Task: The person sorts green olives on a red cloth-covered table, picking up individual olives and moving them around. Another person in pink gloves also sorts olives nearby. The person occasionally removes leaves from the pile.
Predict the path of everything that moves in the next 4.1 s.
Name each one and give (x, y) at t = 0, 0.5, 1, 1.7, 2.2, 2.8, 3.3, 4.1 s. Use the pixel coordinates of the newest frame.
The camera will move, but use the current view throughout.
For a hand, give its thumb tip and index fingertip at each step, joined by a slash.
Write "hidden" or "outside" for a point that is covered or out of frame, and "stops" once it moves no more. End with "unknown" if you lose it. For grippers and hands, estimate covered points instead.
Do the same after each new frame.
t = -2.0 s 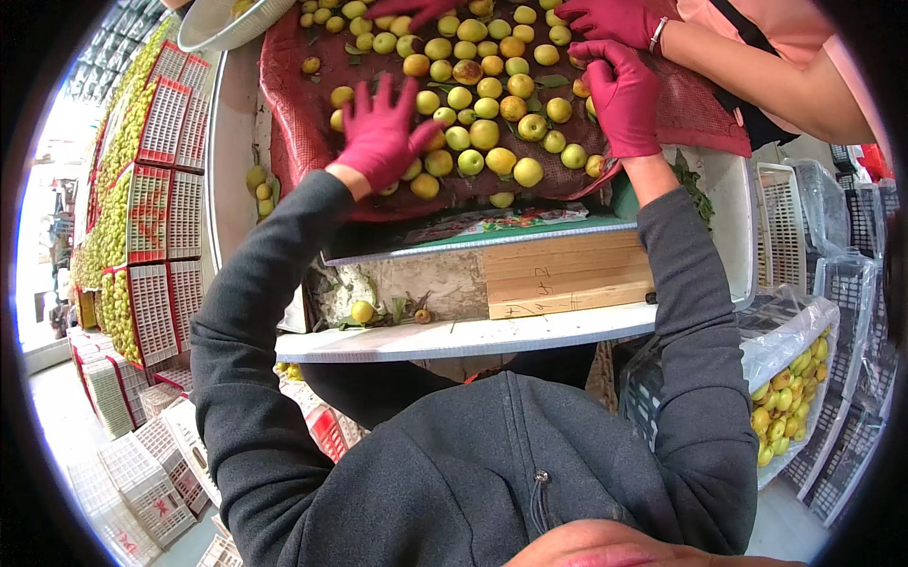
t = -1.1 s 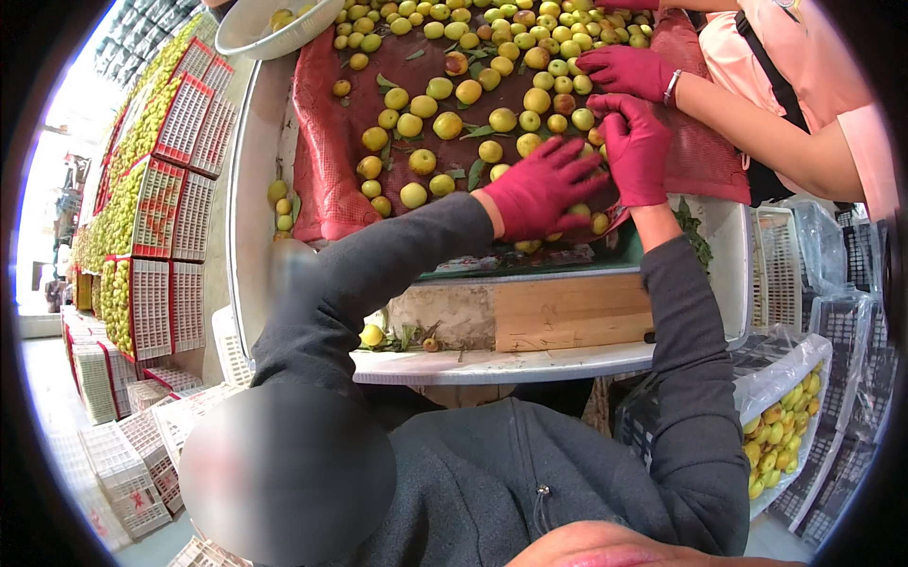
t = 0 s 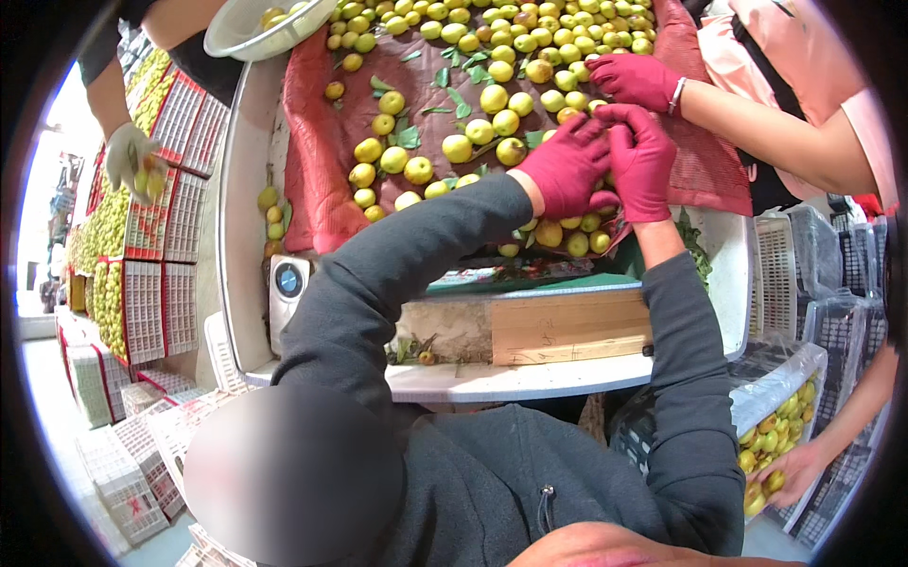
small bunch of green olives: (546, 170) (433, 163) (462, 170) (553, 170) (525, 201) (518, 190) (484, 214) hidden
left hand: (609, 205)/(621, 149) (432, 104)/(407, 67) (476, 195)/(467, 141) (596, 159)/(612, 130) (523, 255)/(566, 218) (551, 256)/(588, 220) (479, 230)/(477, 177) (508, 247)/(497, 220)

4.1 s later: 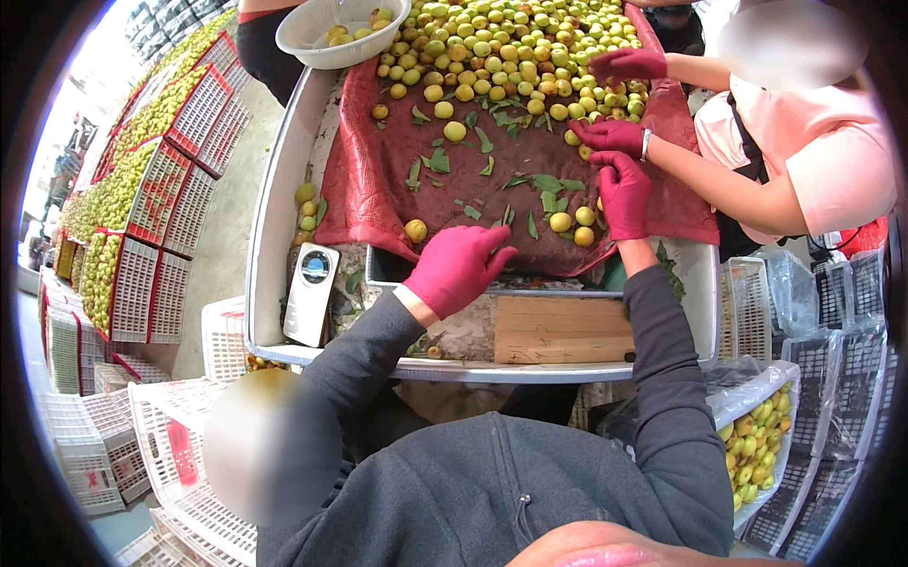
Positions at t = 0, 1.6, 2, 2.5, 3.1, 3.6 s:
pile of green olives: (504, 57) (441, 114) (493, 97) (530, 119) (513, 146) (484, 107)
left hand: (514, 259)/(506, 238) (537, 336)/(531, 277) stops
right hand: (607, 166)/(595, 155) (437, 159)/(428, 131) (484, 93)/(500, 57) (573, 118)/(580, 96) (525, 174)/(539, 137) (442, 125)/(457, 90)

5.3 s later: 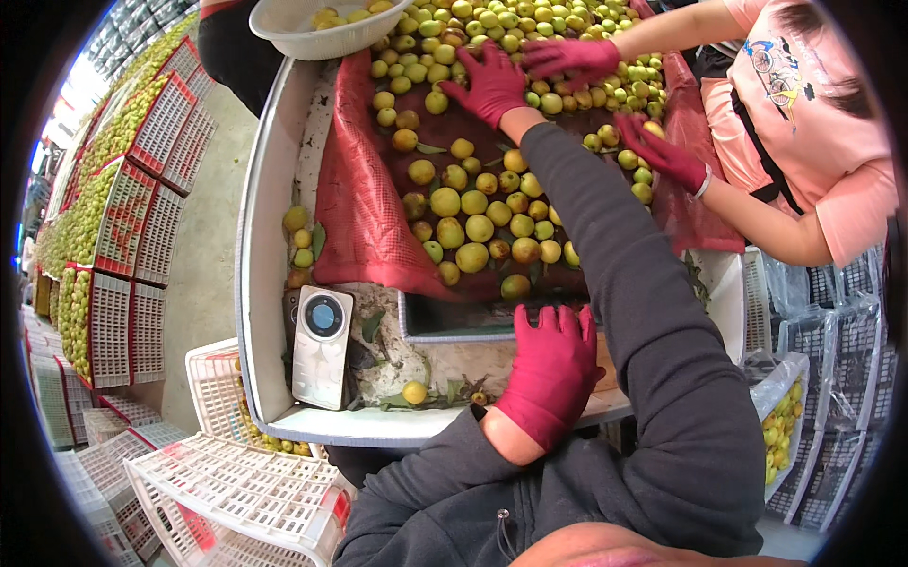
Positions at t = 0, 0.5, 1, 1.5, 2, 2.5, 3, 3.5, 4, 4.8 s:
pile of green olives: (482, 92) (503, 136) (522, 154) (504, 151) (500, 170) (535, 158) (498, 146) (507, 163) (494, 152) (477, 146)
left hand: (593, 365)/(582, 309) (591, 366)/(581, 306) (587, 364)/(580, 306) (575, 359)/(564, 302) (575, 360)/(566, 308) (582, 359)/(570, 303) (586, 361)/(575, 303) (588, 358)/(574, 302) (593, 362)/(580, 305) (588, 362)/(572, 311)
right hand: (441, 84)/(458, 47) (511, 146)/(502, 116) (533, 160)/(538, 119) (480, 187)/(475, 134) (422, 216)/(408, 172) (530, 185)/(537, 136) (457, 115)/(453, 76) (497, 165)/(487, 146) (447, 190)/(450, 188) (408, 146)/(388, 128)

